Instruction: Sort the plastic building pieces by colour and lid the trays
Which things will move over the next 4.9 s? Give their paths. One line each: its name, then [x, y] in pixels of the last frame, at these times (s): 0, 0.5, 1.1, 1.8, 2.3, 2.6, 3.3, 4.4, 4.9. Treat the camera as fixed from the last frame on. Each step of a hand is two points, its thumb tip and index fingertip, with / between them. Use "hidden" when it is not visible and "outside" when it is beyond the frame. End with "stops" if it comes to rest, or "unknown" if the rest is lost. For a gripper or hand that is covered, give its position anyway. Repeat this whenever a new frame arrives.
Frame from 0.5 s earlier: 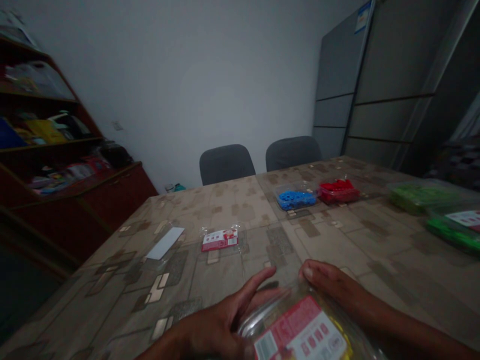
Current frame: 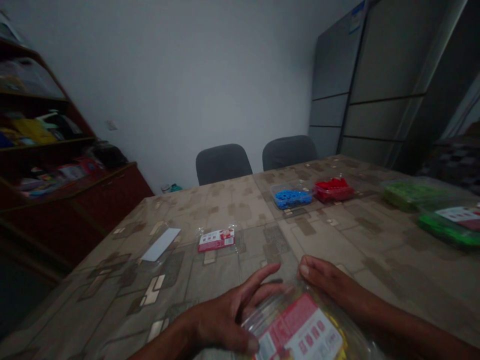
clear clamshell tray of yellow pieces: [301, 328] [303, 326] [307, 327] [301, 333] [303, 336] [304, 339] [284, 316] [280, 311] [281, 309]
left hand: outside/[280, 270] [269, 347]/[283, 264] [277, 347]/[293, 263] [248, 352]/[235, 358] [241, 355]/[239, 353] [250, 347]/[239, 353] [245, 282]/[241, 288] [235, 299]/[238, 301] [233, 294]/[237, 302]
right hand: [299, 266]/[309, 284] [300, 266]/[310, 284] [303, 266]/[315, 286] [298, 272]/[312, 290] [297, 271]/[309, 292] [300, 274]/[302, 294] [269, 268]/[277, 279] [263, 273]/[277, 285] [263, 277]/[273, 290]

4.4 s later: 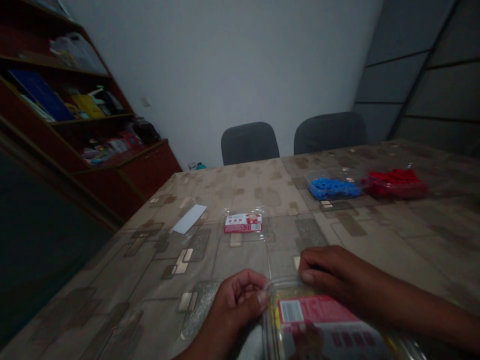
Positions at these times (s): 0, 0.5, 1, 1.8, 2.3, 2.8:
clear clamshell tray of yellow pieces: [326, 325] [326, 322] [317, 323] [320, 327] [325, 331] [326, 331]
left hand: [269, 295]/[269, 295] [267, 289]/[268, 296] [267, 290]/[269, 297] [272, 295]/[269, 297] [275, 286]/[264, 299] [276, 290]/[273, 296]
right hand: [301, 273]/[320, 291] [299, 276]/[312, 294] [291, 280]/[299, 291] [290, 283]/[297, 299] [288, 282]/[299, 300] [292, 281]/[290, 296]

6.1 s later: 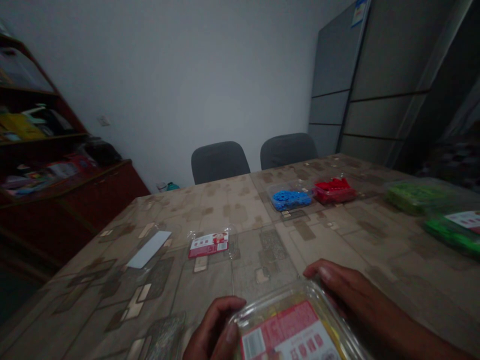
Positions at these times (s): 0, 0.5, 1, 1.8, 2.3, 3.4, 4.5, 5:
clear clamshell tray of yellow pieces: [294, 330] [290, 335] [292, 334] [292, 338] [293, 338] [292, 346] [295, 348] outside
right hand: [316, 267]/[308, 290] [305, 278]/[304, 305] [313, 261]/[301, 265] [299, 263]/[301, 278] [298, 262]/[301, 279] [317, 302]/[313, 304] [327, 309]/[319, 319] outside/[337, 329]

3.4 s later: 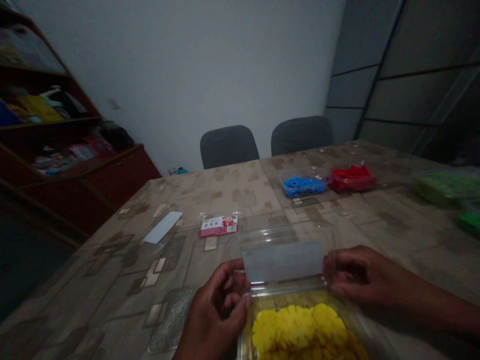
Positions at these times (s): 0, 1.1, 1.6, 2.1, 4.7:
clear clamshell tray of yellow pieces: [301, 325] [305, 327] [304, 339] [303, 340] [292, 327]
right hand: [329, 288]/[325, 289] [341, 296]/[331, 304] outside/[351, 316] [349, 331]/[345, 327] [305, 263]/[322, 288]

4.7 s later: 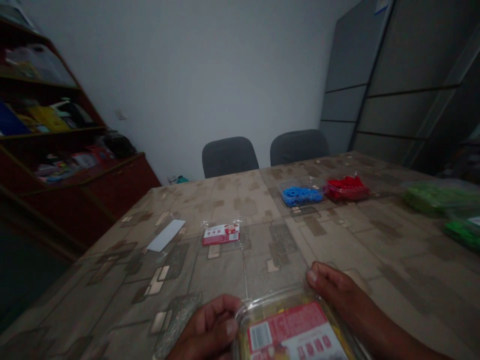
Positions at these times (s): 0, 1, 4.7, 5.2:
left hand: [242, 320]/[244, 313] [271, 297]/[261, 310] [240, 331]/[244, 332] [240, 327]/[243, 326]
right hand: [305, 268]/[322, 293] [300, 273]/[318, 291] [288, 275]/[311, 293] [285, 276]/[308, 292]

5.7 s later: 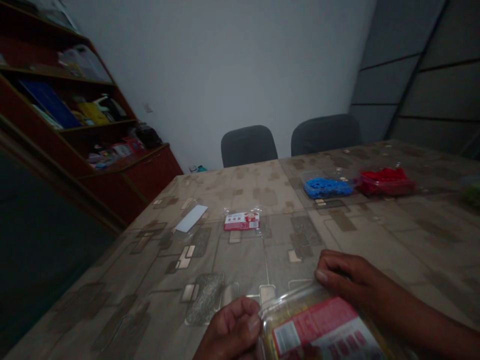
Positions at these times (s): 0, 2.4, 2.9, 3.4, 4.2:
clear clamshell tray of yellow pieces: [319, 328] [327, 327] [332, 330] [332, 327] [342, 329]
right hand: [313, 271]/[334, 292] [347, 282]/[358, 308] [350, 276]/[357, 303] [349, 275]/[355, 305] [349, 274]/[353, 288]

